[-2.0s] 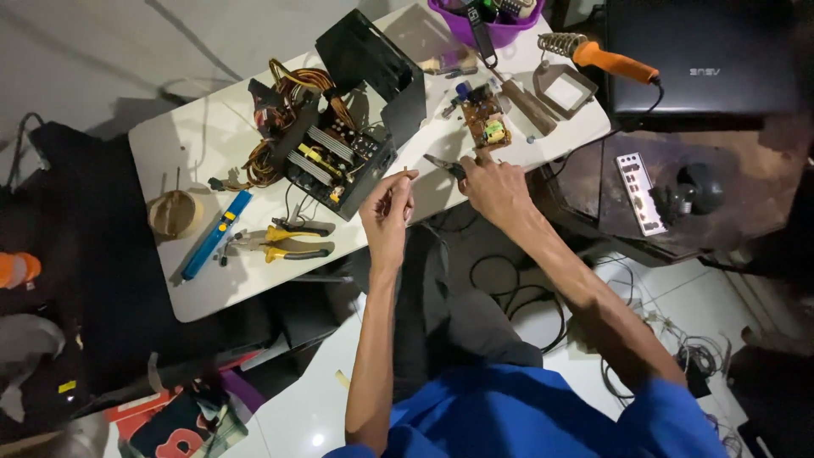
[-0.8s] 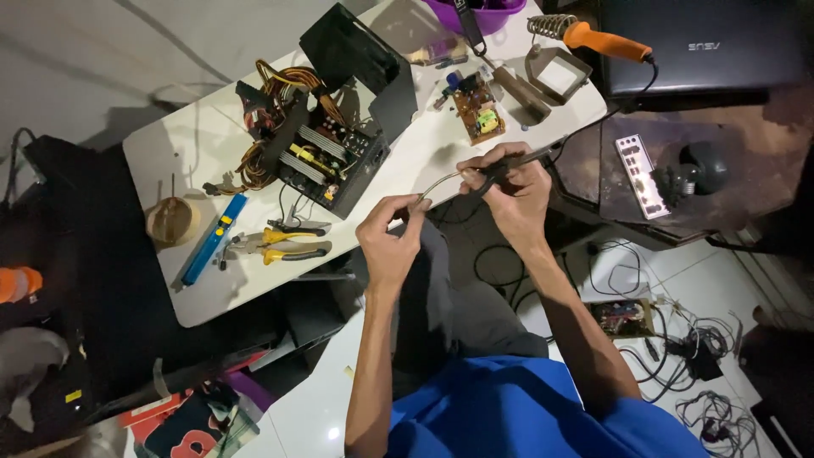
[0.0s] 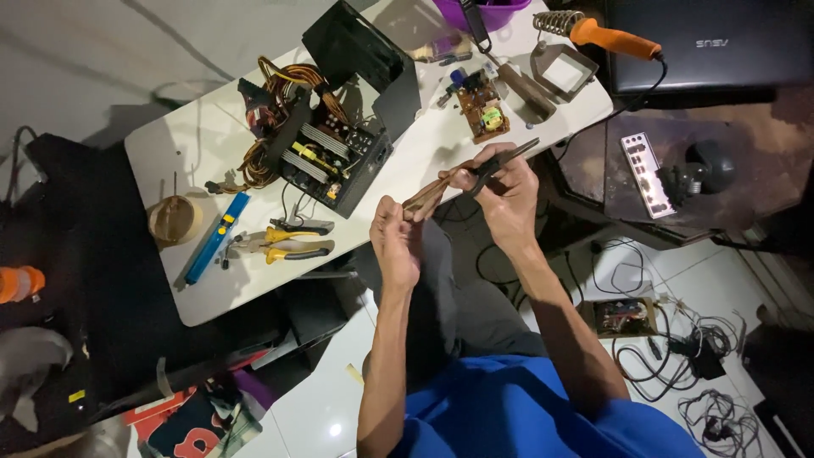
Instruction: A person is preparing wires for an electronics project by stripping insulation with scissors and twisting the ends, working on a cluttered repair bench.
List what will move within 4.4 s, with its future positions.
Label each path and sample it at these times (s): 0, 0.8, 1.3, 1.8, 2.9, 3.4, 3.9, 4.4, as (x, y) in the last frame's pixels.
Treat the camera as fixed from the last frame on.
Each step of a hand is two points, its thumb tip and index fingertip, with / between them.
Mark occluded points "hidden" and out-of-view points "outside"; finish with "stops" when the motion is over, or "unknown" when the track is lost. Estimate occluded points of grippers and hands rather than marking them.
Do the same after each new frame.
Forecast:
black and red scissors: (496, 163) (490, 172) (485, 177) (476, 205) (476, 213) (497, 220) (497, 223) (510, 217)
short thin yellow-green wire: (430, 188) (420, 198) (421, 197) (437, 182) (461, 192) (481, 196) (481, 208) (489, 203)
left hand: (396, 205)/(399, 220) (386, 205)/(397, 188) (441, 199)/(439, 182) (443, 183)/(443, 178) (466, 193)/(469, 189) (487, 199)/(492, 195) (492, 212)/(494, 205) (499, 202)/(499, 198)
right hand: (460, 174)/(478, 164) (462, 175)/(475, 166) (454, 182)/(473, 170) (466, 220)/(464, 206) (460, 243)/(476, 227) (487, 238)/(502, 234) (492, 236)/(501, 231) (490, 237)/(512, 228)

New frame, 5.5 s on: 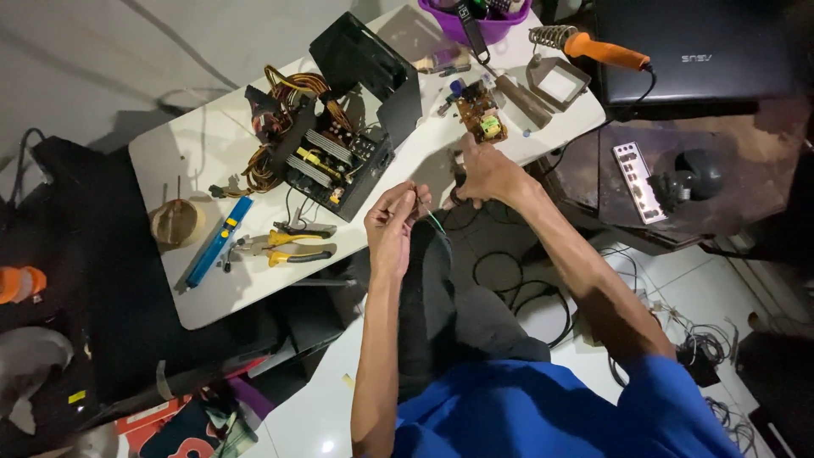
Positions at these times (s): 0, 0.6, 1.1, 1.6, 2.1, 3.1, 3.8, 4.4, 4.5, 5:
black and red scissors: (459, 176) (447, 168) (442, 164) stops
short thin yellow-green wire: (430, 215) (429, 200) (427, 197) (425, 200) (416, 203) (404, 203) (401, 204) (405, 204) (405, 204) (398, 195)
left hand: (407, 191)/(407, 180) (411, 184)/(405, 170) (413, 186)/(403, 170) (420, 193)/(413, 178) (405, 197)/(403, 189) (393, 197)/(393, 189) (391, 197)/(390, 189) (398, 199)/(398, 191) (397, 199)/(396, 190) (417, 203)/(413, 209)
right hand: (452, 188)/(463, 145) (451, 184)/(458, 183) (441, 214)/(440, 203) (438, 215)/(433, 215) (435, 222)/(437, 216) (426, 219)/(431, 200) (421, 216)/(422, 209) (425, 216)/(425, 213) stops

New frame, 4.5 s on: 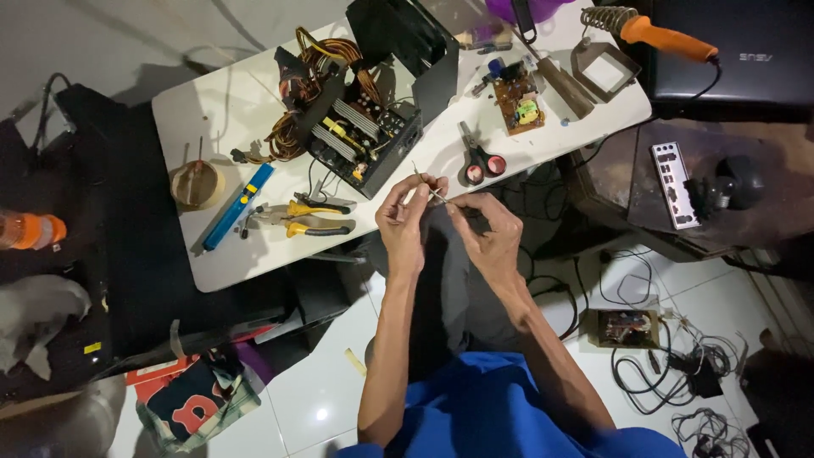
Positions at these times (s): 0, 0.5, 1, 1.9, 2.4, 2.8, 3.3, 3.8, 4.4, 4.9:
short thin yellow-green wire: (432, 191) (426, 181) (417, 181) (423, 185) (439, 188) (421, 178) (420, 176) (429, 174) stops
left hand: (425, 184)/(424, 175) (446, 191)/(441, 197) (435, 187)/(431, 199) (438, 188)/(433, 193) (446, 189)/(447, 195) (442, 183)/(440, 194) (436, 182)/(439, 192) (446, 183)/(445, 199) stops
right hand: (452, 205)/(454, 202) (453, 203)/(453, 208) (445, 196)/(446, 194) (446, 202)/(445, 206) (454, 188)/(452, 191) (449, 191)/(447, 193) (451, 191)/(451, 181) (453, 196)/(458, 201) (461, 190)/(463, 192) (458, 192)/(459, 188)

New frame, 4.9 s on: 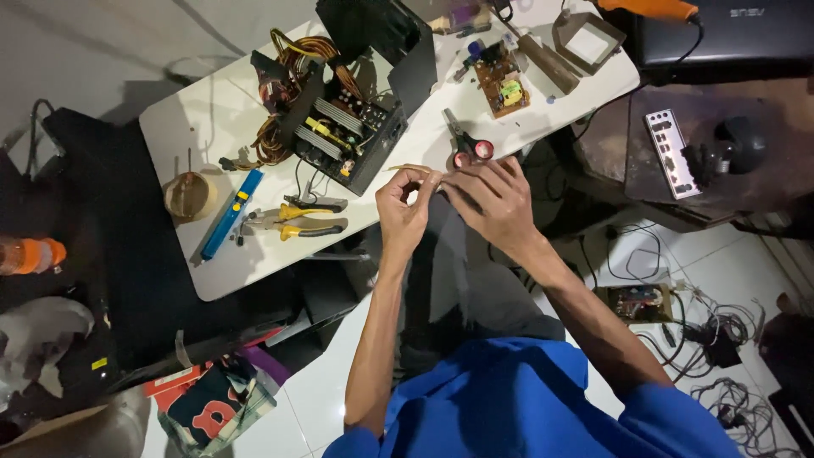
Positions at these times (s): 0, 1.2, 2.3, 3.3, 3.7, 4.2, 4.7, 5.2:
short thin yellow-green wire: (417, 167) (421, 168) (413, 171) (417, 170) (417, 166) (406, 159) (444, 188) (435, 164)
left hand: (437, 173)/(437, 184) (445, 177)/(443, 186) (436, 175)/(435, 185) (440, 175)/(440, 183) (439, 172)/(438, 179) (429, 169)/(428, 177) (434, 213)/(443, 207) (416, 177)/(428, 182)
right hand: (445, 177)/(444, 174) (451, 185)/(451, 193) (443, 186)/(444, 176) (451, 185)/(450, 183) (446, 183)/(447, 173) (448, 190)/(445, 195) (439, 176)/(437, 162) (457, 163)/(446, 153)

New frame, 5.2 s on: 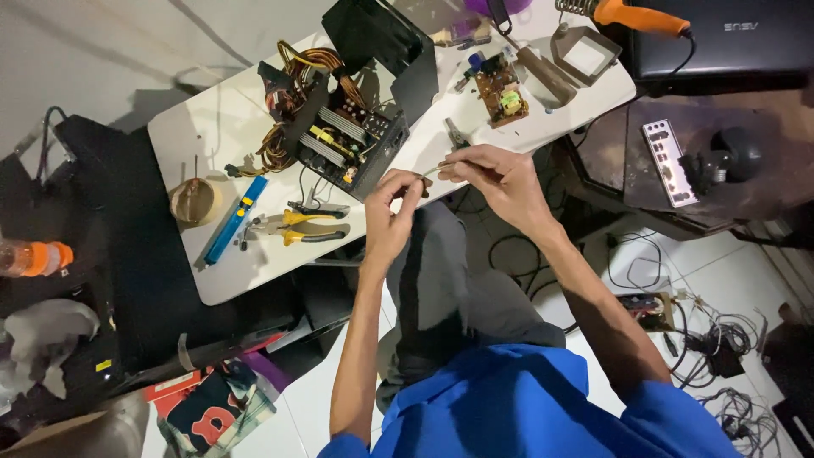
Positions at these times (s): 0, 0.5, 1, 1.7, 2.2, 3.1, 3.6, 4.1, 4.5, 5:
short thin yellow-green wire: (436, 169) (421, 164) (417, 165) (434, 168) (431, 165) (428, 165) (436, 160) (438, 161) (451, 185) (448, 189)
left hand: (418, 181)/(429, 187) (437, 176)/(439, 172) (431, 171)/(433, 168) (444, 177)/(442, 176) (450, 187)/(443, 186) (444, 182)/(440, 173) (454, 182)/(451, 173) (454, 184)/(446, 189) (450, 211)/(455, 202) (318, 156)/(322, 153)
right hand: (458, 168)/(447, 158) (451, 177)/(445, 170) (450, 182)/(448, 167) (455, 172)/(454, 172) (452, 194)/(459, 200) (455, 195)/(461, 184) (456, 191)/(466, 204) (465, 190)/(467, 201) (456, 178)/(459, 161) (440, 180)/(437, 169)

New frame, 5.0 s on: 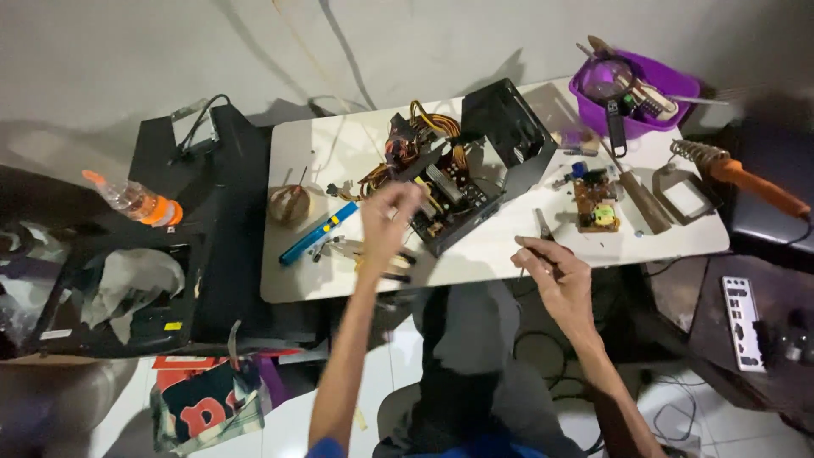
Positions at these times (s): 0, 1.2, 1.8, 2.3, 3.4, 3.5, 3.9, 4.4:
left hand: (419, 193)/(424, 192) (404, 149)/(397, 138) (396, 147)/(394, 138) (401, 150)/(396, 136) (400, 148)/(386, 118) stops
right hand: (520, 253)/(519, 242) (407, 106)/(407, 98) (404, 103)/(404, 97) (404, 116)/(403, 103) stops

